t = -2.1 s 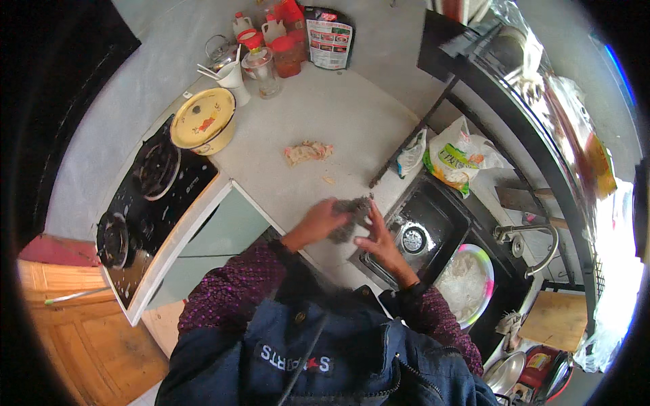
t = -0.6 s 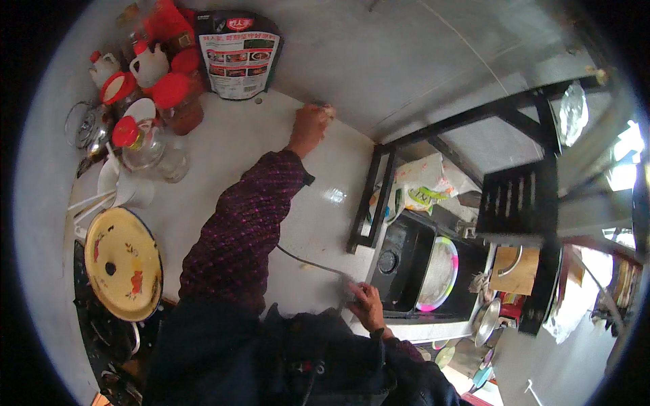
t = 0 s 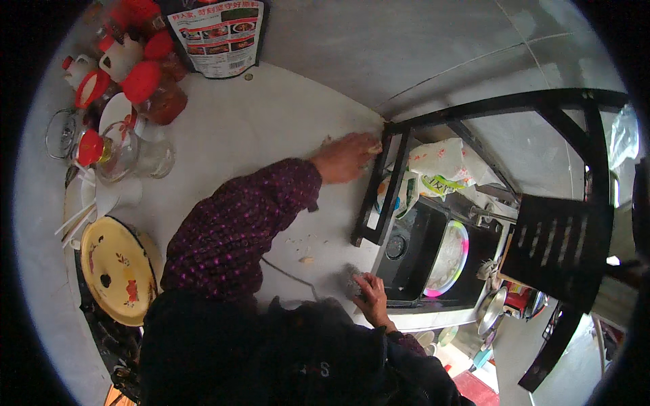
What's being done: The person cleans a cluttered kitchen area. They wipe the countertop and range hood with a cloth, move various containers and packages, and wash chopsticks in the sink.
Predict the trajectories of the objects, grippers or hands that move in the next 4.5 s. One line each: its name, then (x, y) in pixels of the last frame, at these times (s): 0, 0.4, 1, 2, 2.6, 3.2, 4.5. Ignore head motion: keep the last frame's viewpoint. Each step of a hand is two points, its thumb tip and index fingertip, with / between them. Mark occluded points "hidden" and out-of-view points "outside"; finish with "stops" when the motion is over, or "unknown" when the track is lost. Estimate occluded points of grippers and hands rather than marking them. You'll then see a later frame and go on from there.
cream cloth with pink pattern: (368, 150) (327, 250) (277, 104) (347, 224) (276, 170) (339, 306) (316, 311)
steel wool scrubber: (351, 282) (350, 279) (352, 281) (352, 276) (357, 274) (373, 284) (371, 322)
left hand: (364, 171)/(378, 150) (333, 261)/(353, 250) (289, 96)/(303, 82) (342, 232)/(361, 217) (284, 174)/(296, 157) (336, 308)/(350, 295) (312, 311)/(322, 301)
right hand: (354, 299)/(355, 276) (351, 293)/(357, 272) (353, 296)/(359, 274) (350, 288)/(360, 267) (352, 286)/(363, 265) (368, 287)/(380, 266) (366, 326)/(380, 307)

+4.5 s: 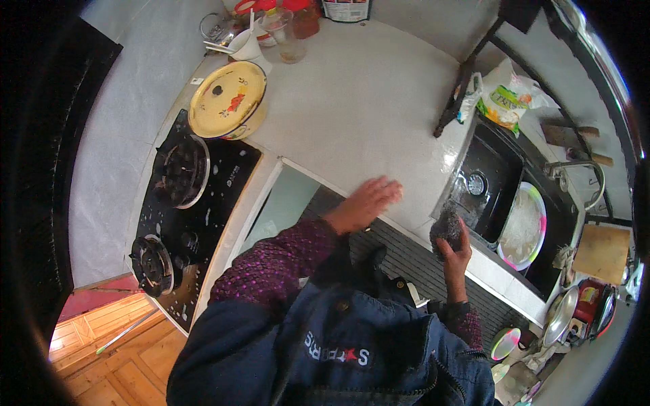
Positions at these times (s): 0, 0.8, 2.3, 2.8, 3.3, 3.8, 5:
cream cloth with pink pattern: (392, 195) (410, 130) (491, 211) (506, 223) hidden hidden hidden
steel wool scrubber: (446, 229) (470, 257) (411, 177) stops
left hand: (387, 205)/(400, 194) (413, 137)/(423, 127) (505, 199)/(504, 203) (511, 215)/(508, 210) (511, 222)/(499, 211) (515, 215)/(517, 223) (527, 219)/(521, 222)
right hand: (440, 240)/(457, 218) (462, 263)/(482, 248) (503, 214)/(506, 203) (511, 227)/(510, 223) (499, 224)/(496, 221) (516, 221)/(516, 222) (515, 214)/(509, 209)

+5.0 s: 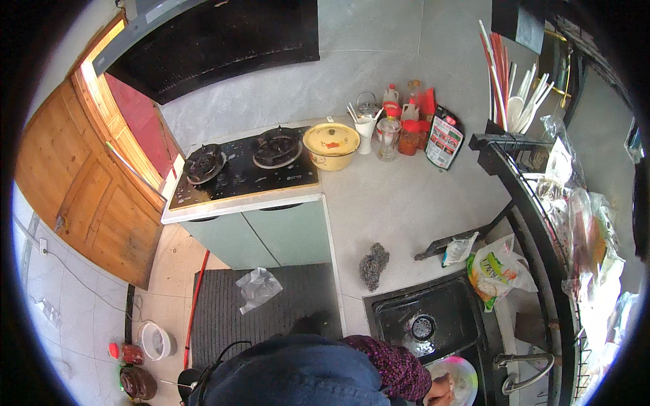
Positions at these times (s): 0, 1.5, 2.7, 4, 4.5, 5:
cream cloth with pink pattern: hidden hidden outside (210, 19) (117, 43) (124, 96)
left hand: (449, 397)/(441, 399) (433, 397)/(435, 395) (221, 146)/(234, 149) (182, 172)/(191, 175) (161, 179)/(171, 181) (156, 189)/(166, 191)
right hand: (441, 386)/(440, 384) (423, 326)/(421, 326) (221, 2)/outside (210, 13)/(209, 3) (121, 42)/(113, 39) (127, 96)/(123, 95)

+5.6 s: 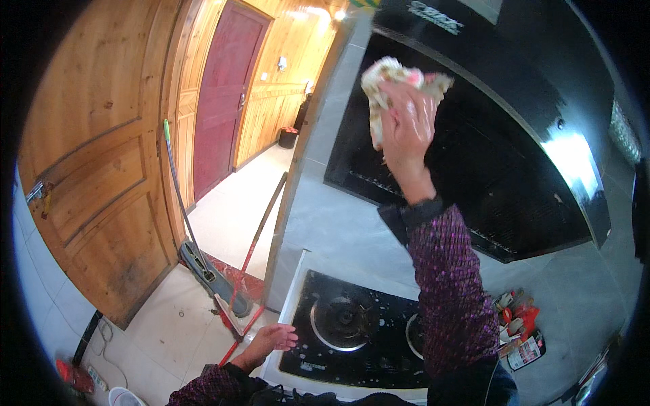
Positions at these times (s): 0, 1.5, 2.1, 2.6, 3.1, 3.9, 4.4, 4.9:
cream cloth with pink pattern: (394, 86) (406, 106) (412, 110) (400, 153) (386, 184) (376, 179) (417, 178) (456, 161)
left hand: (286, 329)/(292, 330) (280, 290)/(285, 292) (271, 296)/(275, 297) (270, 297)/(274, 299) (270, 300)/(275, 301) (271, 304)/(275, 306) (269, 308)/(273, 311) (280, 309)/(285, 312)
right hand: (385, 100)/(382, 81) (395, 111)/(399, 95) (400, 119)/(404, 104) (398, 153)/(399, 139) (384, 192)/(383, 176) (373, 186)/(377, 172) (404, 182)/(412, 172) (459, 157)/(470, 149)

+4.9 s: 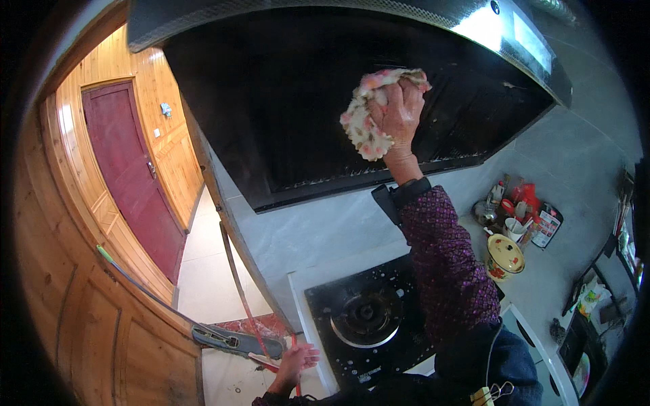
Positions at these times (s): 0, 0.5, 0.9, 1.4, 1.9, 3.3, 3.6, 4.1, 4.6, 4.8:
cream cloth with pink pattern: (376, 110) (366, 179) (382, 205) (402, 128) (389, 123) (426, 66) (335, 56) (285, 56) (368, 107) (394, 85)
left hand: (305, 349)/(311, 347) (350, 316)/(347, 309) (361, 214)/(358, 209) (384, 154)/(380, 133) (378, 139)/(381, 131) (408, 119)/(405, 92) (306, 118)/(294, 97) (285, 130)/(263, 93) (346, 154)/(339, 128) (361, 122)/(370, 91)
right hand: (376, 103)/(384, 88) (373, 174)/(365, 165) (387, 193)/(373, 186) (412, 137)/(413, 119) (396, 123)/(397, 113) (424, 64)/(432, 52) (308, 75)/(304, 57) (267, 94)/(254, 76) (361, 123)/(359, 104) (382, 98)/(382, 86)

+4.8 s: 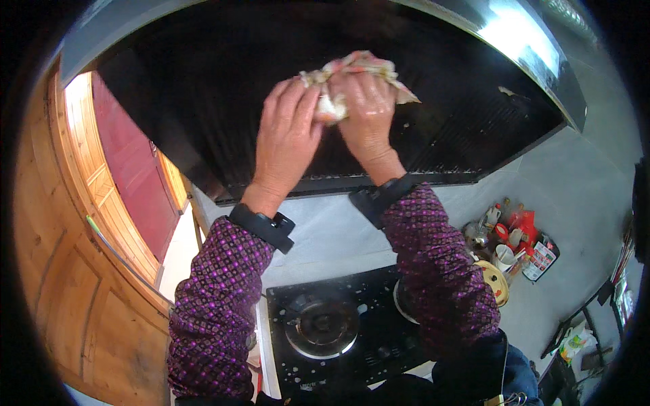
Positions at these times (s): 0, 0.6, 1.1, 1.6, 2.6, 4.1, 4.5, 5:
cream cloth with pink pattern: (350, 81) (414, 97) (380, 177) (448, 121) (508, 110) (472, 90) (463, 125) (465, 121)
left hand: (310, 122)/(314, 87) (374, 113)/(388, 95) (360, 183)/(366, 173) (432, 124)/(442, 111) (499, 109)/(505, 101) (446, 113)/(463, 92) (449, 139)/(451, 123) (444, 151)/(454, 128)
right hand: (338, 97)/(335, 82) (404, 99)/(401, 92) (378, 181)/(372, 173) (443, 127)/(440, 117) (508, 106)/(519, 100) (472, 102)/(479, 90) (464, 130)/(467, 119) (466, 135)/(470, 123)

